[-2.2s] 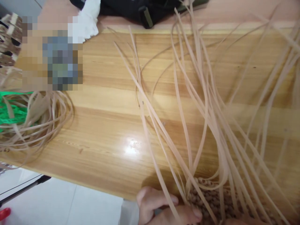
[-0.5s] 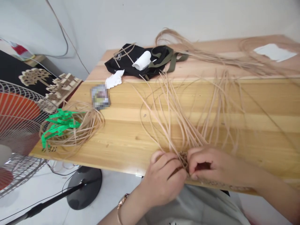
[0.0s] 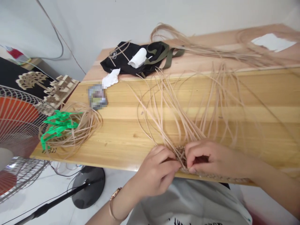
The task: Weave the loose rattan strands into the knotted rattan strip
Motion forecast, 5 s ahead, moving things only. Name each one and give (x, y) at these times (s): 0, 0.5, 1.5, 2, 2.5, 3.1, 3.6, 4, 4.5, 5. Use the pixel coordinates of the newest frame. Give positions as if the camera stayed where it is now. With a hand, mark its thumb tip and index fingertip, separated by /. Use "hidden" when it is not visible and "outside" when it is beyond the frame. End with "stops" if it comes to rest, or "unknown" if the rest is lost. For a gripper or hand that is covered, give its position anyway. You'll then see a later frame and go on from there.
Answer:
left hand: (176, 167)/(183, 169) (184, 168)/(186, 169) (188, 169)/(191, 171) (191, 167)/(192, 170) (194, 167)/(191, 169) (185, 169)/(191, 172) (189, 171)/(192, 173) (193, 176)/(193, 174) (194, 173)/(192, 175) (192, 173)/(192, 176)
right hand: (188, 169)/(191, 174) (188, 168)/(192, 174) (191, 166)/(196, 175) (193, 165)/(199, 173) (194, 165)/(202, 173) (192, 168)/(200, 174) (192, 168)/(200, 175) (192, 167)/(196, 175) (198, 173)/(199, 184) (195, 172)/(201, 185)

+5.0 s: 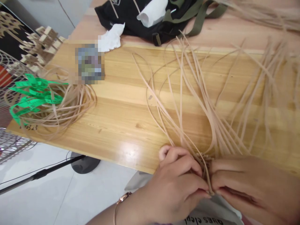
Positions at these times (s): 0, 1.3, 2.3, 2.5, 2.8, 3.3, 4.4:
knotted rattan strip with loose strands: (225, 180) (223, 178) (226, 185) (229, 186) (225, 184) (230, 182) (233, 188)
left hand: (211, 190)/(209, 192) (210, 187)/(207, 189) (203, 182)/(207, 184) (200, 178)/(210, 188) (194, 177)/(202, 187) (195, 174)/(203, 183) (200, 175)/(209, 181)
right hand: (212, 186)/(216, 202) (210, 184)/(210, 199) (206, 180)/(209, 191) (206, 178)/(208, 188) (207, 178)/(208, 187) (210, 178)/(213, 187) (219, 185)/(217, 194)

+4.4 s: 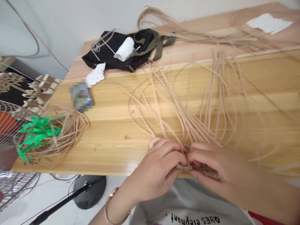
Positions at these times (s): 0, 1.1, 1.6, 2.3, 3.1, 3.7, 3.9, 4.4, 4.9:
knotted rattan strip with loose strands: (204, 167) (206, 168) (208, 167) (207, 166) (207, 168) (209, 170) (209, 169) (213, 165) (210, 163)
left hand: (179, 164)/(185, 167) (185, 167)/(189, 172) (185, 164)/(190, 170) (186, 167)/(193, 167) (187, 166)/(194, 168) (187, 168)/(192, 173) (186, 167)/(194, 172) (188, 156)/(190, 158) (188, 144)/(187, 148)
right hand: (197, 169)/(195, 176) (194, 167)/(194, 174) (196, 169)/(195, 173) (192, 164)/(193, 170) (199, 171)/(194, 171) (197, 168)/(196, 177) (196, 170)/(193, 175) (220, 168)/(205, 169) (197, 160)/(199, 169)

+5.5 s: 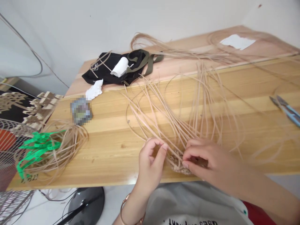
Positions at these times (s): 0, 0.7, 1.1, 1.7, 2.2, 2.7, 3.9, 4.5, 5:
knotted rattan strip with loose strands: (192, 164) (190, 168) (190, 170) (189, 169) (190, 169) (195, 164) (215, 182) (211, 172) (210, 155)
left hand: (166, 143)/(166, 149) (165, 146)/(166, 153) (164, 149)/(167, 152) (168, 148)/(172, 155) (162, 146)/(165, 145) (164, 175)/(159, 162) (190, 218)/(156, 156) (166, 201)/(156, 153) (143, 165)/(166, 143)
right hand: (186, 160)/(187, 171) (184, 171)/(189, 178) (189, 169)/(181, 174) (179, 171)/(183, 176) (193, 158)/(183, 158) (247, 165)/(234, 155) (259, 190)/(246, 154) (254, 173)/(243, 148) (286, 157)/(248, 127)

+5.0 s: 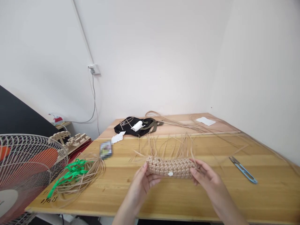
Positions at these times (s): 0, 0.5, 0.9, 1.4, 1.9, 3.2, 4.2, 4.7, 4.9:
knotted rattan strip with loose strands: (172, 167) (169, 150) (167, 145) (167, 144) (172, 157) (171, 175) (173, 182) stops
left hand: (148, 161)/(157, 164) (149, 156)/(152, 164) (148, 144)/(146, 154) (148, 144)/(147, 153) (145, 154)/(154, 154) (161, 180)/(154, 158) (158, 183)/(156, 162) stops
right hand: (190, 166)/(189, 161) (192, 151)/(195, 149) (193, 150)/(195, 146) (197, 150)/(194, 143) (193, 157)/(196, 147) (165, 165)/(160, 173) (163, 168)/(163, 173) stops

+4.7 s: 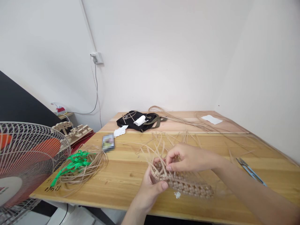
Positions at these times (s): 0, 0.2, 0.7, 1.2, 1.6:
knotted rattan strip with loose strands: (183, 185) (183, 185) (182, 184) (173, 166) (169, 148)
left hand: (165, 185)/(160, 160) (165, 186)/(160, 160) (167, 187)/(161, 162) (171, 173)/(163, 155) (167, 154)/(162, 142)
right hand: (168, 169)/(170, 173) (169, 169)/(169, 173) (175, 174)/(171, 176) (173, 165)/(169, 167) (171, 148)/(167, 144)

